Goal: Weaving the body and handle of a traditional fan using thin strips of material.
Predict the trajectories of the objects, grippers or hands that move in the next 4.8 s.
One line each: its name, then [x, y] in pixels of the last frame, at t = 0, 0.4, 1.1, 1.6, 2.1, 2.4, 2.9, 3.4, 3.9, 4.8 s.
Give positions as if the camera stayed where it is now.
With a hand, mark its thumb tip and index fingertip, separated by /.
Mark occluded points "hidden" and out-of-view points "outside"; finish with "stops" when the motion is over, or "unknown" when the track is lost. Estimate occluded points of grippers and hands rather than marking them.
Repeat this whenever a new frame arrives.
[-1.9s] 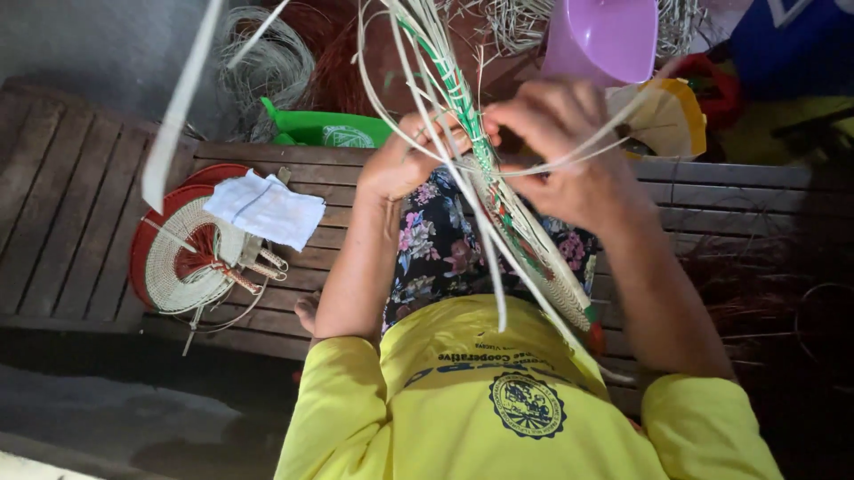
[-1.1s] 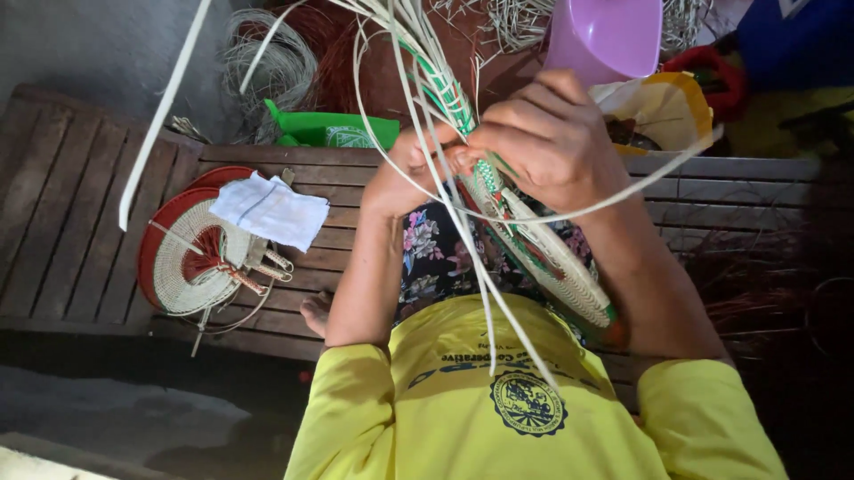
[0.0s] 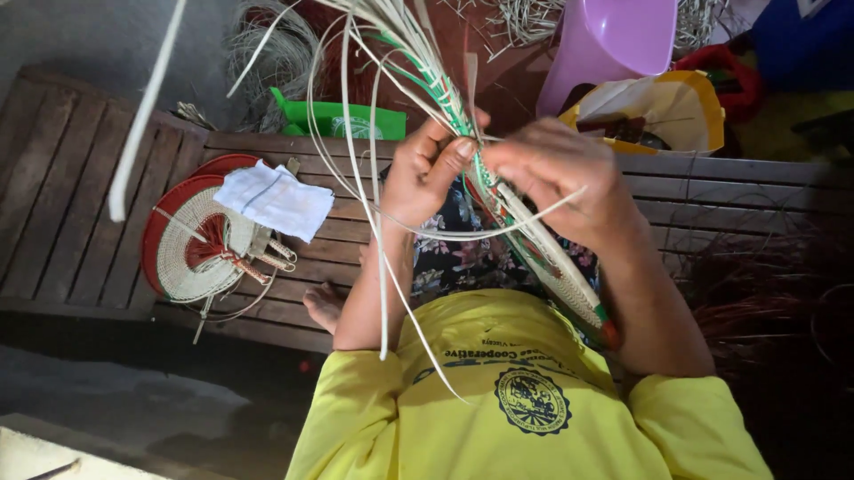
woven fan with green and red trim and loose strips: [514, 220] [511, 187] [522, 216] [507, 227] [513, 224] [512, 222] [507, 223] [518, 214] [522, 231] [508, 233]
left hand: [474, 145]/[485, 125] [490, 82]/[509, 54] [507, 149]/[529, 139] [501, 142]/[507, 148] [505, 146]/[503, 149] [498, 147]/[511, 130] [489, 150]/[501, 132] [499, 143]/[502, 119] [501, 153]/[523, 143] [481, 158]/[496, 152]
right hand: [497, 167]/[488, 155] [546, 110]/[532, 84] [542, 96]/[555, 85] [482, 140]/[493, 137] [495, 124]/[510, 123] [490, 140]/[498, 124] [490, 149]/[485, 144] [512, 135]/[490, 125] [546, 157]/[543, 149] [481, 165]/[483, 160]

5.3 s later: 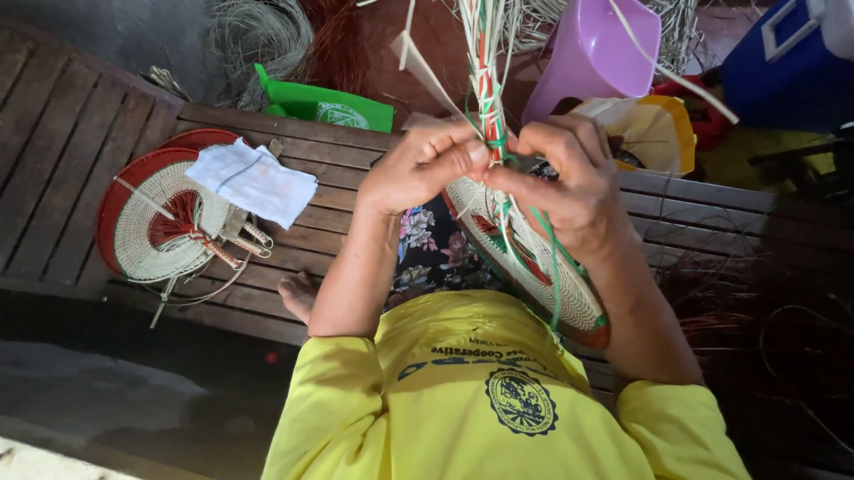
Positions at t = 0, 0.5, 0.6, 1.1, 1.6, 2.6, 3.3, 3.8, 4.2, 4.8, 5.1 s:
woven fan with green and red trim and loose strips: [511, 237] [514, 241] [513, 242] [514, 244] [487, 202] [520, 228] [515, 227] [526, 223] [529, 223] [531, 224] [533, 216]
left hand: [491, 156]/[503, 154] [494, 176]/[492, 175] [491, 171]/[498, 168] [492, 181]/[488, 181] [468, 121]/[479, 100] [513, 165]/[532, 156] [514, 155]/[530, 147] [526, 154]/[520, 162] [524, 160]/[537, 158] [524, 160]/[534, 107] [518, 134]/[539, 114]
right hand: [502, 168]/[489, 177] [496, 172]/[491, 169] [500, 188]/[492, 189] [491, 163]/[490, 158] [515, 251]/[535, 249] [554, 125]/[566, 112] [517, 165]/[504, 166] [542, 117]/[540, 110] [526, 159]/[545, 130] [554, 174]/[534, 161] [561, 147]/[570, 116]

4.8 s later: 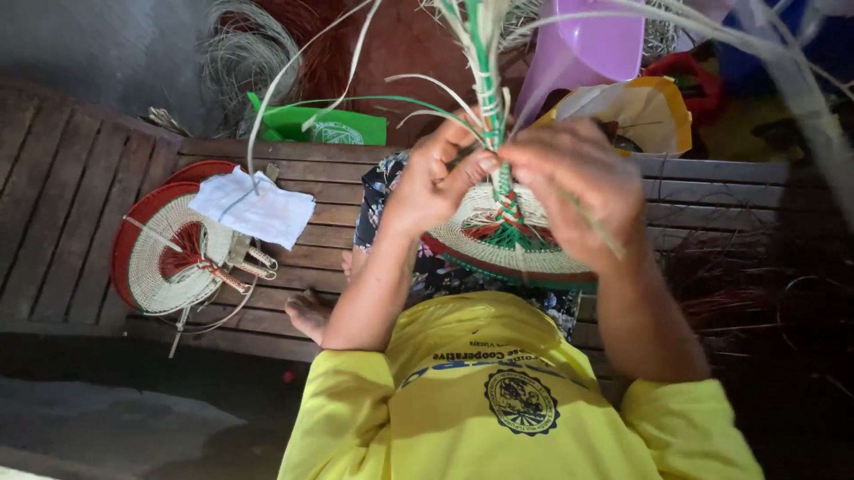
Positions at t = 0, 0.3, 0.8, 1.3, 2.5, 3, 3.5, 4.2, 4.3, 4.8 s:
woven fan with green and red trim and loose strips: [507, 220] [509, 212] [499, 214] [501, 223] [497, 220] [496, 181] [513, 213] [516, 221] stops
left hand: [497, 157]/[499, 104] [486, 133]/[505, 111] [466, 150]/[480, 138] [449, 142]/[445, 156] [459, 135]/[465, 146] [451, 98]/[467, 76] [506, 146]/[535, 126] [513, 151]/[532, 134] [509, 151]/[523, 135] [510, 151]/[523, 145]
right hand: [519, 169]/[498, 158] [525, 141]/[531, 110] [494, 83]/[501, 77] [452, 144]/[443, 140] [467, 151]/[479, 146] [655, 446]/[667, 425] [620, 288]/[628, 289] [526, 155]/[546, 128] [502, 169]/[521, 119] [512, 160]/[505, 160]

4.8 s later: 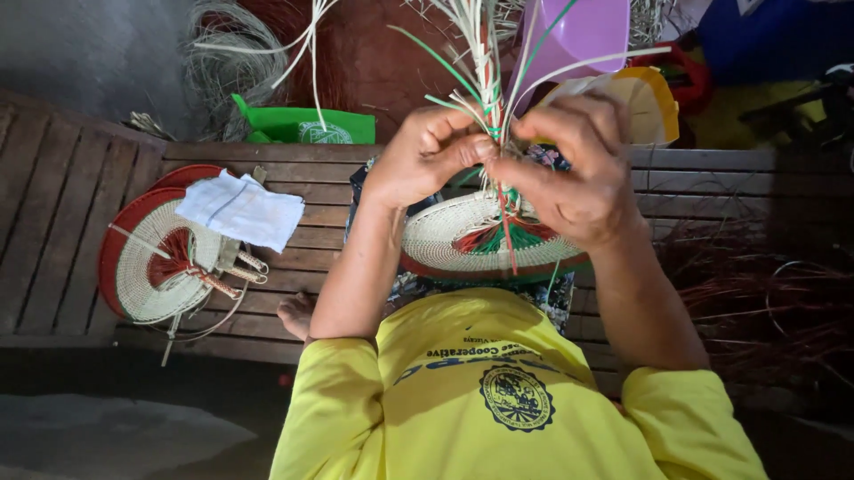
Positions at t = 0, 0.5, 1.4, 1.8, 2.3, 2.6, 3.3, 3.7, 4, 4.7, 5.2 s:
woven fan with green and red trim and loose strips: [499, 224] [501, 226] [507, 226] [500, 233] [504, 237] [494, 233] [500, 219] [511, 209] [516, 209] [509, 225] [515, 204]
left hand: [493, 149]/[506, 142] [487, 140]/[481, 148] [483, 149]/[490, 141] [470, 150]/[485, 126] [464, 161]/[473, 155] [454, 160]/[468, 150] [460, 126]/[462, 122] [472, 111]/[496, 94] [496, 126]/[506, 127] [496, 126]/[510, 112] [493, 116]/[513, 100]
right hand: [494, 158]/[488, 158] [488, 153]/[491, 150] [479, 106]/[476, 124] [465, 152]/[464, 150] [468, 142]/[461, 137] [469, 145]/[458, 124] [475, 138]/[453, 115] [515, 107]/[521, 110] [534, 60]/[538, 64] [494, 149]/[490, 148] [551, 106]/[548, 83]

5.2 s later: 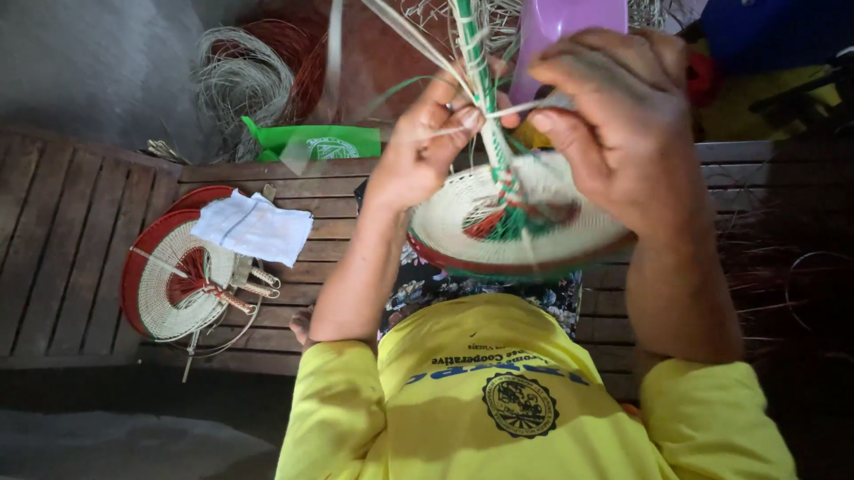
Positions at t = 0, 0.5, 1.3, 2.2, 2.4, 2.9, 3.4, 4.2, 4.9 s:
woven fan with green and red trim and loose strips: [510, 207] [510, 228] [505, 227] [509, 227] [510, 217] [502, 208] stops
left hand: [485, 121]/[504, 104] [493, 157]/[520, 131] [492, 146]/[497, 148] [499, 148]/[507, 130] [491, 126]/[499, 92] [477, 109]/[496, 90] [482, 120]/[492, 106] [492, 124]/[491, 128] [484, 119]/[472, 134]
right hand: [536, 109]/[532, 87] [542, 91]/[538, 99] [505, 151]/[484, 151] [517, 174]/[499, 151] [533, 149]/[519, 97] [515, 98]/[519, 95] [500, 123]/[490, 93] [479, 108]/[506, 90] [504, 124]/[493, 106]

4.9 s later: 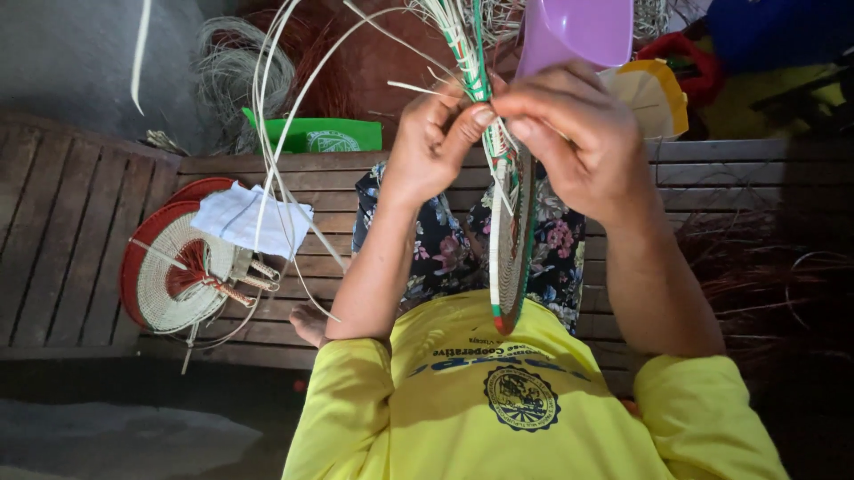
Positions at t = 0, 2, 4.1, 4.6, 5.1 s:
woven fan with green and red trim and loose strips: [510, 207] hidden hidden hidden [563, 169]
right hand: [510, 120]/[499, 101] [654, 260]/[704, 245] [627, 298]/[653, 283] [786, 283]/[833, 262] [725, 231]/[713, 222]

